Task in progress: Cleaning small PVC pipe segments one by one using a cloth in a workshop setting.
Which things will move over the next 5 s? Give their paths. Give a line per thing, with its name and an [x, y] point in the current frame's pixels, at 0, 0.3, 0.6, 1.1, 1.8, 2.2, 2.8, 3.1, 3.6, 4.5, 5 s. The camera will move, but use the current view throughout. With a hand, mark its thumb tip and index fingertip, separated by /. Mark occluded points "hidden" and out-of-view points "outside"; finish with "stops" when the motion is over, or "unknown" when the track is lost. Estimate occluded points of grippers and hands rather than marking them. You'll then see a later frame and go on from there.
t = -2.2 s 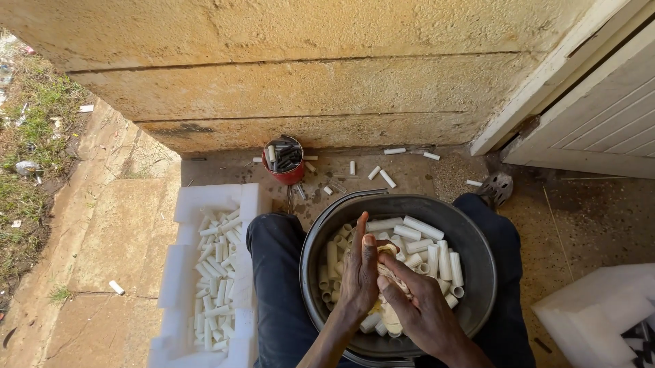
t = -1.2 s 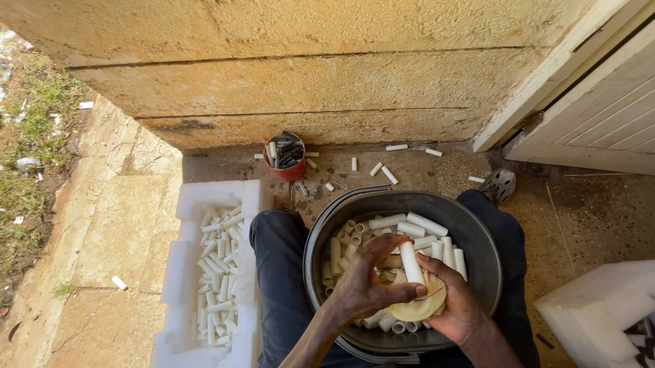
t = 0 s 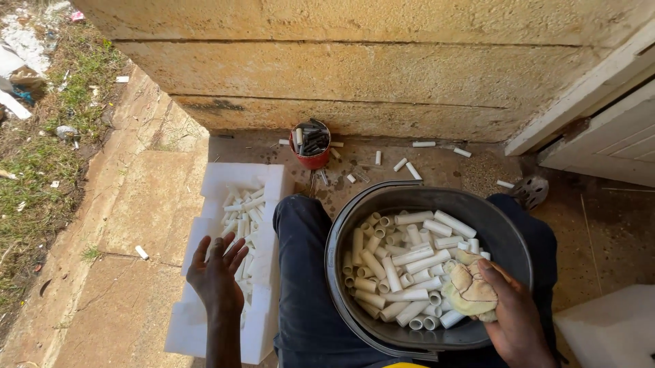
pale yellow cloth: [469, 286] [490, 277] [486, 280] [455, 265] [484, 277] [458, 266] [441, 274] [449, 261] [476, 249] [443, 287] [448, 289]
white PVC pipe segment: hidden hidden hidden [410, 244] [410, 245] [429, 244] [430, 259] [441, 264] [465, 258] [450, 264] [306, 217]
left hand: [219, 239]/[207, 237] [393, 230]/[393, 210] [401, 239]/[403, 240] [400, 229]/[417, 231] [410, 248]/[424, 223] [423, 251]/[430, 234] [441, 278]/[424, 223] [454, 286]/[429, 201] [470, 293]/[441, 214] [456, 303]/[446, 228] [331, 236]/[285, 200]
right hand: [483, 262]/[468, 253] [494, 265]/[491, 255] [484, 270]/[487, 258] [455, 254]/[454, 241] [489, 262]/[486, 247] [454, 255]/[461, 236] [454, 257]/[432, 240] [454, 248]/[429, 238] [486, 225]/[461, 218] [454, 260]/[426, 260] [456, 270]/[437, 264]

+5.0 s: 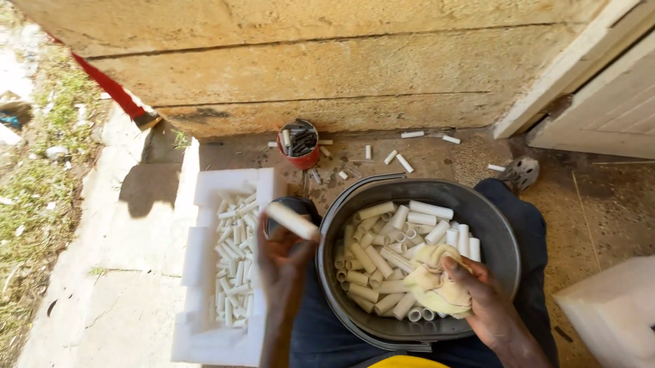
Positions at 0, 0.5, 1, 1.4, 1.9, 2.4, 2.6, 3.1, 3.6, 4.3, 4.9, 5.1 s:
pale yellow cloth: [440, 280] [447, 278] [488, 263] [494, 263] [473, 258] [473, 259] [478, 259] [427, 251] [431, 252] [427, 266] [413, 269] [405, 256]
short white PVC pipe segment: hidden hidden hidden hidden [374, 232] [407, 199] [398, 220] [417, 248] [419, 243] [421, 236] [411, 237] [408, 238]
left hand: [318, 238]/[270, 206] [236, 284]/[230, 293] [261, 220]/[256, 209] [404, 227]/[401, 221] [373, 216]/[381, 218] [407, 205]/[417, 182] [416, 236]/[405, 201] [429, 260]/[414, 209] [434, 278]/[418, 197] [433, 256]/[395, 193] [422, 281]/[418, 205] [424, 277]/[410, 198]
right hand: [446, 261]/[428, 256] [443, 261]/[458, 254] [485, 255]/[486, 252] [484, 259]/[488, 253] [471, 251]/[467, 244] [473, 250]/[468, 248] [476, 250]/[470, 247] [430, 237]/[410, 225] [419, 251]/[432, 220] [428, 239]/[414, 226] [406, 254]/[401, 252] [409, 262]/[395, 258]

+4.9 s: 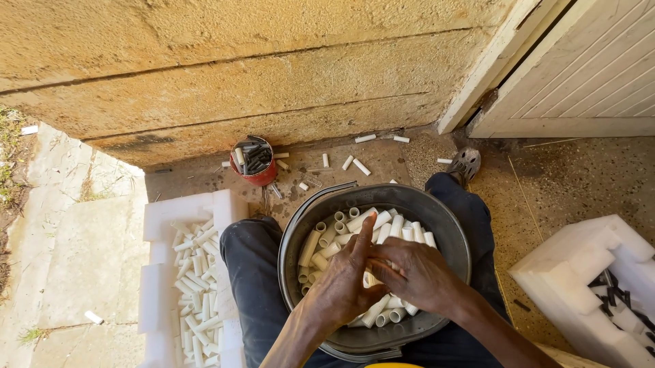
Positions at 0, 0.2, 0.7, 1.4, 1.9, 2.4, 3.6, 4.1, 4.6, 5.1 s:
pale yellow cloth: [375, 278] [365, 266] [386, 294] [409, 282] [429, 269] [424, 270] [426, 268] [381, 242] [364, 234] [374, 248]
short white PVC pipe segment: [368, 247] [365, 248] [357, 250] [219, 356] hidden hidden hidden hidden hidden hidden
white PVC pipe segment: hidden hidden hidden hidden hidden hidden [351, 223] [364, 244] [359, 259] [365, 256]
left hand: [386, 288]/[370, 213] [386, 284]/[360, 208] [373, 266]/[329, 213] [213, 352]/[213, 358] [177, 275]/[177, 267] [366, 243]/[370, 243] [365, 233]/[357, 221] [366, 232]/[379, 222] [336, 234]/[350, 225] [335, 221]/[359, 213]
right hand: [365, 264]/[362, 262] [368, 272]/[357, 269] [389, 261]/[373, 246] [406, 266]/[410, 256] [426, 264]/[433, 251] [422, 267]/[427, 254] [415, 268]/[421, 252] [391, 241]/[385, 213] [364, 247]/[359, 227] [382, 228]/[370, 220]

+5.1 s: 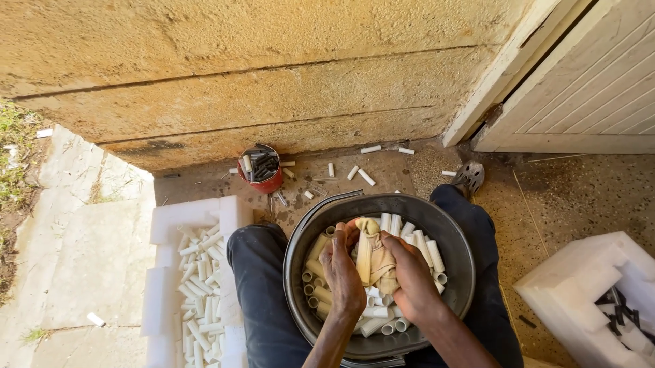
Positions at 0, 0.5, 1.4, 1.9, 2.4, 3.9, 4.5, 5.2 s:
pale yellow cloth: [376, 257] [388, 255] [386, 268] [388, 279] [425, 274] [432, 274] [429, 275] [361, 272]
white PVC pipe segment: [367, 264] [373, 262] [376, 268] [339, 251] [216, 343] hidden hidden hidden
white PVC pipe segment: hidden hidden hidden hidden hidden [368, 239] [359, 263] [366, 253]
left hand: [338, 229]/[362, 222] [397, 272]/[361, 231] [389, 292]/[378, 245] [362, 265]/[334, 233] [207, 330]/[212, 334] [378, 246]/[381, 222] [363, 249]/[366, 234] [358, 248]/[374, 248]
right hand: [384, 237]/[372, 229] [385, 235]/[375, 229] [378, 253]/[365, 244] [384, 266]/[375, 251] [415, 273]/[424, 258] [419, 278]/[429, 259] [416, 277]/[422, 260] [365, 283]/[360, 259]

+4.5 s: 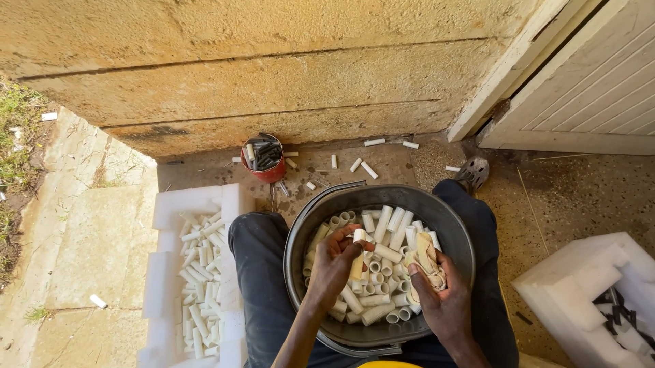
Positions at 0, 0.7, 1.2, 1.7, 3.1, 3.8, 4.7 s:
pale yellow cloth: [426, 268] [358, 262] [368, 262] [371, 275] [387, 296] [426, 268] [421, 271]
left hand: [361, 241]/[365, 226] [356, 240]/[372, 239] [356, 233]/[347, 241] [346, 234]/[342, 244] [369, 293]/[329, 231] [188, 304]/[189, 314] [327, 283]/[332, 272]
right hand: [413, 270]/[420, 253] [362, 274]/[358, 251] [367, 253]/[367, 251] [368, 258]/[363, 246] [382, 277]/[372, 269] [420, 268]/[431, 264] [419, 269]/[429, 267]

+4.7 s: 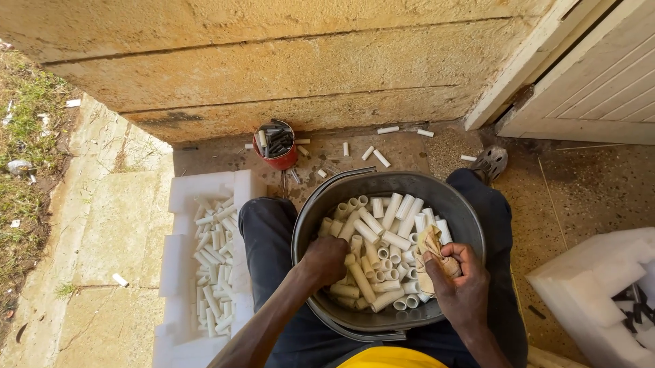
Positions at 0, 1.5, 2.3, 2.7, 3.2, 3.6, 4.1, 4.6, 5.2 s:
pale yellow cloth: [432, 259] [369, 225] [401, 248] [400, 257] [409, 250] [390, 243] [385, 256] [382, 266] [420, 267]
white PVC pipe segment: hidden hidden [381, 244] [381, 236] [383, 234] [404, 247] [369, 250] [350, 235] [209, 301]
left hand: [336, 268]/[342, 258] [340, 213]/[368, 203] [374, 227]/[394, 220] [387, 238]/[386, 211] [398, 261]/[376, 209] [416, 272]/[401, 215] [379, 275]/[374, 231] [362, 268]/[347, 223] [223, 293]/[197, 312]
right hand: [430, 257]/[440, 255] [364, 237]/[365, 213] [389, 224]/[373, 220] [388, 227]/[378, 224] [395, 224]/[382, 232] [410, 218]/[393, 218] [371, 270]/[377, 241] [372, 267]/[361, 269] [408, 262]/[416, 253]

